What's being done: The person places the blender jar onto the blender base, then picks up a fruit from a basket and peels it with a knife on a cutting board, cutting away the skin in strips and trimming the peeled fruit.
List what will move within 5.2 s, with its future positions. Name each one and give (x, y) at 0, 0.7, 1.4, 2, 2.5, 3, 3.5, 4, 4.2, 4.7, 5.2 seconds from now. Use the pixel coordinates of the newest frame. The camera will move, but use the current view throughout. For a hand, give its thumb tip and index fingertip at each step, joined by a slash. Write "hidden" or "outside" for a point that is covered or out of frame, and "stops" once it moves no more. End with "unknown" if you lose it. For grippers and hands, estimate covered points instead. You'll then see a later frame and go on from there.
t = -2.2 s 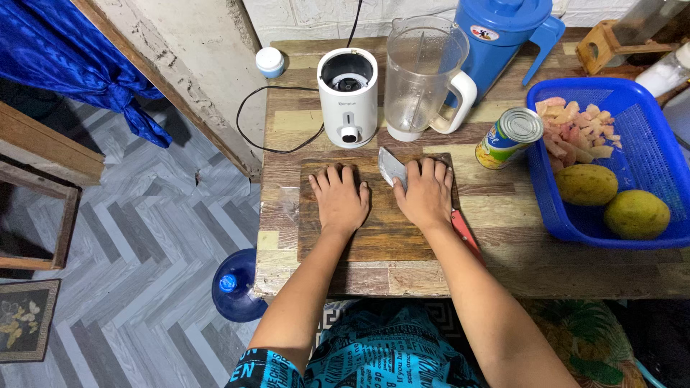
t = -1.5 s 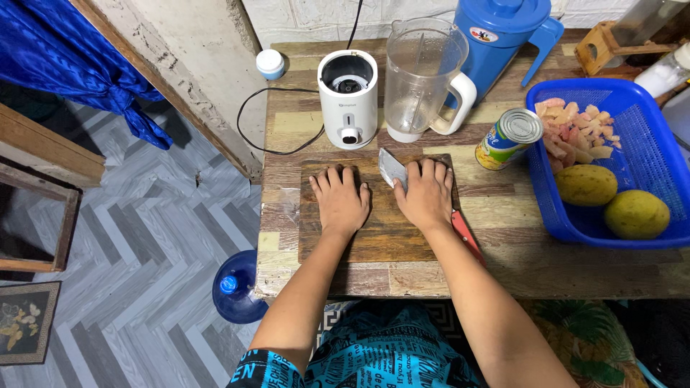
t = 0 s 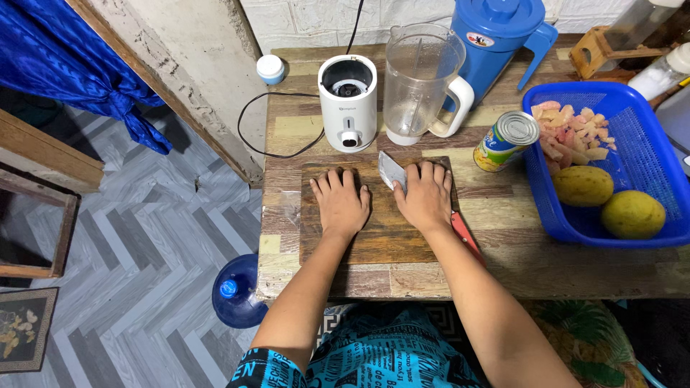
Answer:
yellow speckled fruit: (583, 185) (583, 185) (574, 182) (568, 181) (578, 144) (385, 184) (381, 188) (384, 187) (387, 187) (379, 197) (376, 194)
left hand: (365, 189)/(348, 175) (365, 189)/(348, 175) (364, 188)/(347, 174) (362, 187)/(346, 174) (363, 188)/(348, 174) (379, 212)/(358, 162) (390, 216)/(366, 167) (392, 216)/(366, 168) (392, 212)/(367, 168) (392, 220)/(357, 169) (381, 217)/(354, 181)
right hand: (395, 186)/(409, 173) (396, 185)/(410, 173) (569, 156)/(575, 154) (553, 183)/(588, 165) (539, 165)/(597, 140) (374, 198)/(397, 158) (396, 188)/(401, 165) (401, 187)/(404, 177) (405, 186)/(408, 174) (398, 200)/(414, 171) (387, 211)/(396, 187)

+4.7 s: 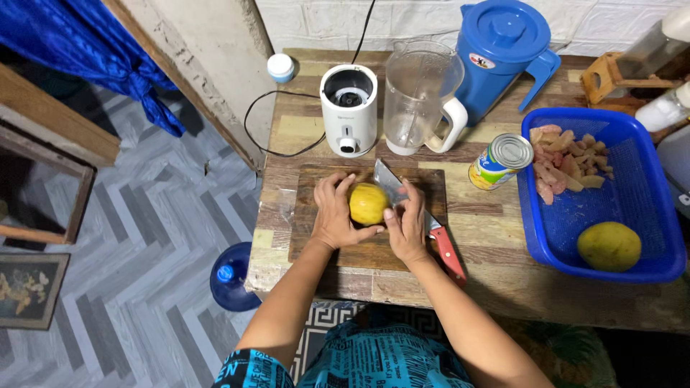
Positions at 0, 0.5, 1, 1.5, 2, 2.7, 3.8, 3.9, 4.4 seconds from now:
clear blender jar: (419, 97) (419, 97) (419, 97) (419, 97) (432, 86) (406, 1) (398, 41) stops
white blender base: (349, 111) (349, 111) (349, 111) (349, 111) (358, 107) (386, 118) stops
left hand: (381, 226)/(351, 174) (371, 222)/(348, 185) (325, 182)/(312, 181) (331, 161)/(332, 155) (377, 116)/(336, 71) (404, 119)/(364, 70) (401, 123)/(370, 68) (402, 120)/(369, 65) (406, 118)/(374, 72)
right hand: (388, 208)/(407, 181) (376, 218)/(388, 195) (379, 217)/(393, 194) (399, 191)/(416, 174) (456, 97)/(459, 98) outside/(457, 7) outside/(448, 5) outside/(448, 6) outside/(456, 19)

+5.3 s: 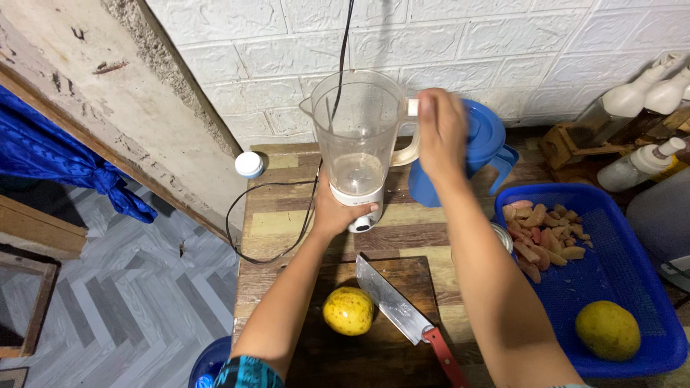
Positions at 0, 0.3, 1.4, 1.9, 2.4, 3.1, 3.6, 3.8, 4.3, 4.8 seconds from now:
yellow speckled fruit: (348, 310) (348, 310) (348, 310) (348, 310) (348, 310) (348, 310) (348, 310) (348, 310) (350, 311) (325, 314)
blue lidded pitcher: (466, 149) (466, 149) (450, 61) (445, 58) (440, 55) (475, 139) (453, 173) stops
red-handled knife: (416, 324) (416, 324) (416, 324) (416, 324) (416, 324) (416, 324) (416, 324) (416, 324) (411, 345) (384, 365)
left hand: (375, 207)/(339, 160) (338, 227)/(295, 197) (326, 252)/(312, 228) (327, 252)/(313, 228) (327, 250)/(317, 231) (328, 254)/(321, 237) (325, 254)/(323, 241) (341, 277)/(337, 258) (354, 350)/(366, 334) (333, 349)/(308, 290)
right hand: (426, 99)/(430, 100) (488, 134)/(511, 135) (477, 35)/(495, 26) unknown

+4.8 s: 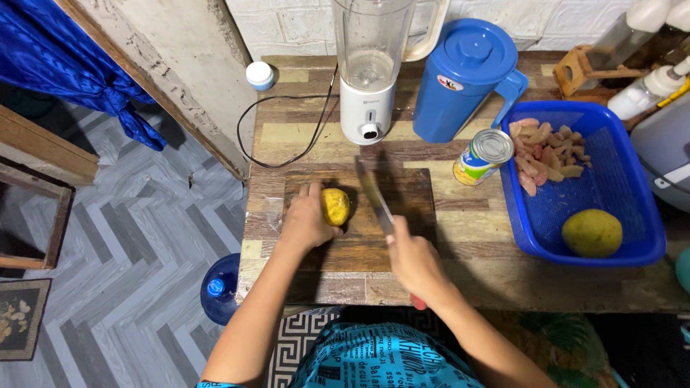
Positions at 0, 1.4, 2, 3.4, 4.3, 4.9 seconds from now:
red-handled knife: (389, 227) (359, 230) (362, 220) (374, 232) (361, 222) (359, 226)
left hand: (339, 235)/(317, 183) (345, 229)/(321, 195) (346, 230)/(323, 190) (352, 230)/(326, 194) (358, 217)/(342, 200) (355, 223)/(341, 205)
right hand: (391, 240)/(394, 233) (370, 245)/(368, 239) (364, 235)/(366, 213) (371, 234)/(368, 222) (374, 247)/(367, 221) (377, 249)/(366, 219)

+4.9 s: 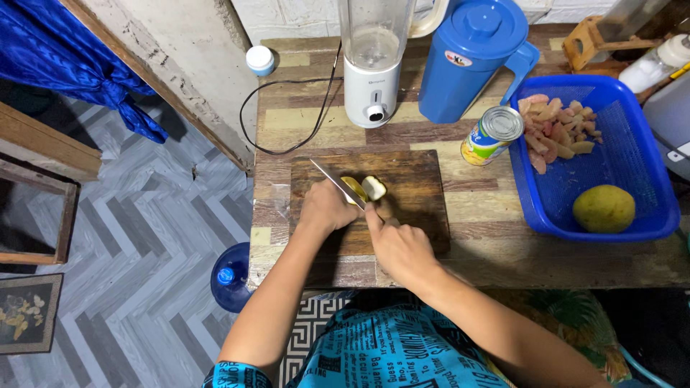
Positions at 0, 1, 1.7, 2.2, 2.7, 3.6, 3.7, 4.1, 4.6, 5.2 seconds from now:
yellow speckled fruit: (350, 192) (345, 191) (345, 197) (348, 198) (348, 201) (346, 205) (344, 207) (342, 207) stops
red-handled knife: (370, 212) (368, 212) (354, 193) (364, 200) (374, 207) (377, 210) (379, 212) (367, 207) (373, 216) (368, 214)
left hand: (366, 209)/(351, 192) (359, 205)/(343, 199) (362, 205)/(339, 200) (363, 215)/(335, 200) (363, 217)/(335, 192) (360, 218)/(337, 193) (360, 218)/(334, 190) stops
right hand: (389, 235)/(377, 204) (379, 233)/(374, 221) (366, 210)/(366, 203) (380, 218)/(378, 214) (392, 223)/(385, 211) (395, 232)/(388, 215) (396, 235)/(389, 219) (382, 229)/(376, 206) (382, 235)/(380, 215) (372, 233)/(373, 213)

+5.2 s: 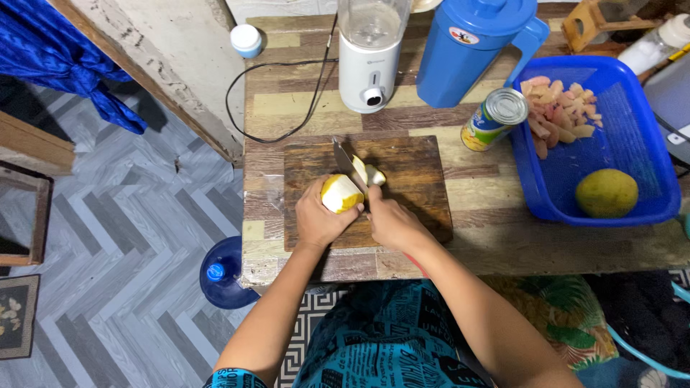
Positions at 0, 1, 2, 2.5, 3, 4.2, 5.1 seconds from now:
yellow speckled fruit: (341, 194) (342, 191) (345, 187) (346, 186) (346, 188) (356, 184) (354, 184)
red-handled knife: (372, 202) (385, 202) (385, 203) (385, 204) (388, 205) (373, 199) (375, 205)
left hand: (360, 206)/(333, 178) (360, 200)/(323, 173) (363, 199)/(323, 162) (365, 204)/(328, 166) (362, 204)/(332, 166) (375, 199)/(353, 165) (367, 201)/(342, 177)
right hand: (377, 221)/(377, 200) (370, 205)/(368, 187) (370, 208)/(372, 188) (377, 203)/(373, 190) (383, 203)/(377, 191) (395, 222)/(375, 194) (371, 205)/(385, 211)

